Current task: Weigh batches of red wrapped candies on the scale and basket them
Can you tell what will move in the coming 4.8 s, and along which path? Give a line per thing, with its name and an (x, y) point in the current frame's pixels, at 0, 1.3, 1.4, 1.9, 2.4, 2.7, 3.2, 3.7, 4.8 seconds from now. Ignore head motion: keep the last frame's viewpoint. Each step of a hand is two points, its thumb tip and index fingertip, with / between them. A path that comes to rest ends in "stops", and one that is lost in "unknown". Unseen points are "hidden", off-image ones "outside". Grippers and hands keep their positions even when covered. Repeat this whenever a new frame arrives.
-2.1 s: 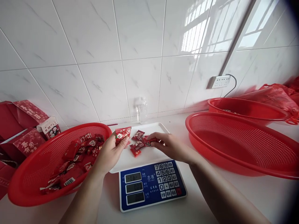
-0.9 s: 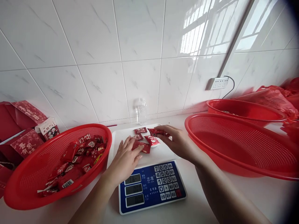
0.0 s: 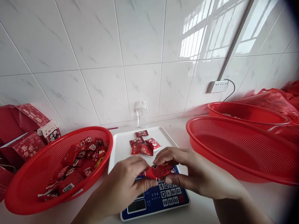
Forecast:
red and white candy packet: (153, 144) (153, 144) (153, 144) (153, 144) (153, 144) (153, 144) (153, 144) (153, 144) (160, 145)
large flat red candy packet: (143, 150) (143, 150) (143, 150) (143, 150) (143, 150) (143, 150) (143, 150) (147, 149) (147, 157)
small red candy with white print: hidden hidden hidden hidden hidden (87, 147) (128, 140) (142, 136) (148, 145)
left hand: (157, 180)/(154, 174) (75, 170)/(75, 165) (77, 168)/(76, 164) (81, 165)/(82, 161) (91, 158)/(89, 155) (88, 146)/(90, 142) (131, 141)/(131, 137) (152, 150)/(149, 135) (146, 130)/(147, 130)
right hand: (165, 179)/(157, 167) (170, 171)/(158, 157) (169, 173)/(157, 159) (166, 172)/(153, 159) (166, 174)/(152, 159) (165, 172)/(151, 158) (174, 145)/(165, 135) (173, 148)/(163, 138) (165, 147)/(159, 138)

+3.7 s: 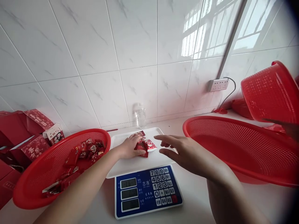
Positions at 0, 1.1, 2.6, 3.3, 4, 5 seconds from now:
large flat red candy packet: (142, 150) (140, 157) (141, 149) hidden hidden hidden
dark red candy with white lettering: (133, 143) (133, 143) (133, 143) (133, 143) (127, 150) hidden
small orange-red candy: (131, 151) (131, 151) (131, 151) (131, 151) (126, 158) hidden
small red candy with white print: (136, 137) (141, 146) hidden hidden hidden hidden
left hand: (146, 151)/(145, 136) (139, 132)/(142, 131) (46, 149)/(55, 147) (27, 154)/(36, 152) (11, 161)/(23, 160) (43, 155)/(51, 154)
right hand: (162, 149)/(153, 139) (157, 147)/(152, 139) (145, 151)/(138, 141) (162, 137)/(164, 125) (118, 152)/(122, 144) (152, 132)/(153, 130)

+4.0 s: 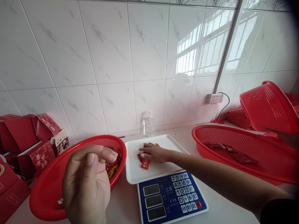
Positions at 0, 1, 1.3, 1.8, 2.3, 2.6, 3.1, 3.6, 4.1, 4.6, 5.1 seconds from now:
narrow puffy red candy: hidden hidden hidden hidden hidden hidden (87, 183) (94, 167) (141, 149) (145, 154) (145, 154)
wide red candy with barcode: hidden hidden hidden hidden hidden hidden hidden (103, 157) (149, 145) (162, 150) (162, 150)
left hand: (93, 153)/(102, 152) (103, 151)/(109, 150) (117, 148)/(120, 146) (167, 174)/(169, 164) (100, 192)/(98, 182) (97, 191)/(99, 183) (98, 175)/(97, 167) (102, 159)/(101, 152) (143, 145)/(141, 137) (146, 147)/(144, 141) (106, 164)/(100, 159)
right hand: (140, 157)/(138, 150) (170, 138)/(169, 136) (205, 138)/(206, 139) (168, 140)/(163, 133) (173, 141)/(167, 132) (175, 140)/(169, 132) (175, 142)/(168, 132) (174, 143)/(166, 134) (160, 146)/(153, 134) (168, 140)/(163, 133) (170, 139)/(164, 131)

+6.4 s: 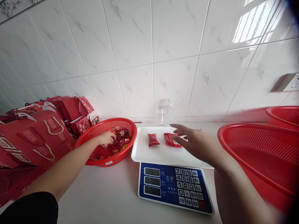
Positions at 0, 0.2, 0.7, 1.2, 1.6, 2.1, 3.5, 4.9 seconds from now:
narrow puffy red candy: (153, 140) (153, 140) (153, 140) (153, 140) (153, 140) (153, 140) (153, 140) (159, 153)
red and gold candy packet: hidden hidden hidden hidden hidden (124, 137) (163, 132) (173, 152)
left hand: (116, 144)/(116, 142) (112, 140)/(116, 139) (114, 153)/(118, 142) (116, 150)/(118, 145) (126, 146)/(125, 137) (130, 142)/(129, 139) (167, 130)/(166, 128) (170, 138)/(165, 129)
right hand: (173, 134)/(170, 126) (173, 135)/(169, 126) (173, 137)/(168, 127) (171, 137)/(167, 129) (171, 138)/(166, 130) (171, 138)/(166, 129) (179, 135)/(174, 126) (180, 135)/(175, 126)

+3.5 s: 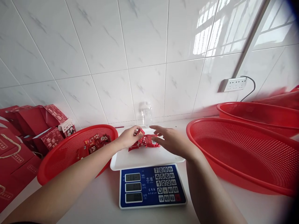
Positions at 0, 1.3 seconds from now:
narrow puffy red candy: (134, 146) (140, 156)
red and gold candy packet: (141, 136) (150, 154)
left hand: (144, 133)/(144, 131) (148, 141)/(144, 131)

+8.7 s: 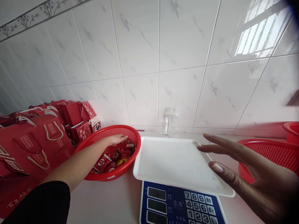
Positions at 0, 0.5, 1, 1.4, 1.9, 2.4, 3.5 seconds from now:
small orange-red candy: hidden hidden hidden hidden (172, 173) (176, 170) (171, 166)
dark red candy with white lettering: hidden (124, 144) (118, 143) (157, 146) (186, 168) (183, 166) (191, 175)
flat red candy packet: hidden hidden (119, 134) (145, 131) (171, 136) (172, 150) (172, 150)
left hand: (128, 137)/(125, 137) (127, 147)/(127, 147) (122, 140)/(123, 133) (151, 137)/(149, 131) (174, 148)/(174, 137) (173, 176)/(179, 157) (130, 144)/(128, 140)
right hand: (212, 162)/(205, 139) (208, 163)/(201, 139) (207, 164)/(200, 139) (212, 164)/(202, 139) (215, 164)/(204, 138) (213, 165)/(201, 140) (201, 165)/(192, 142)

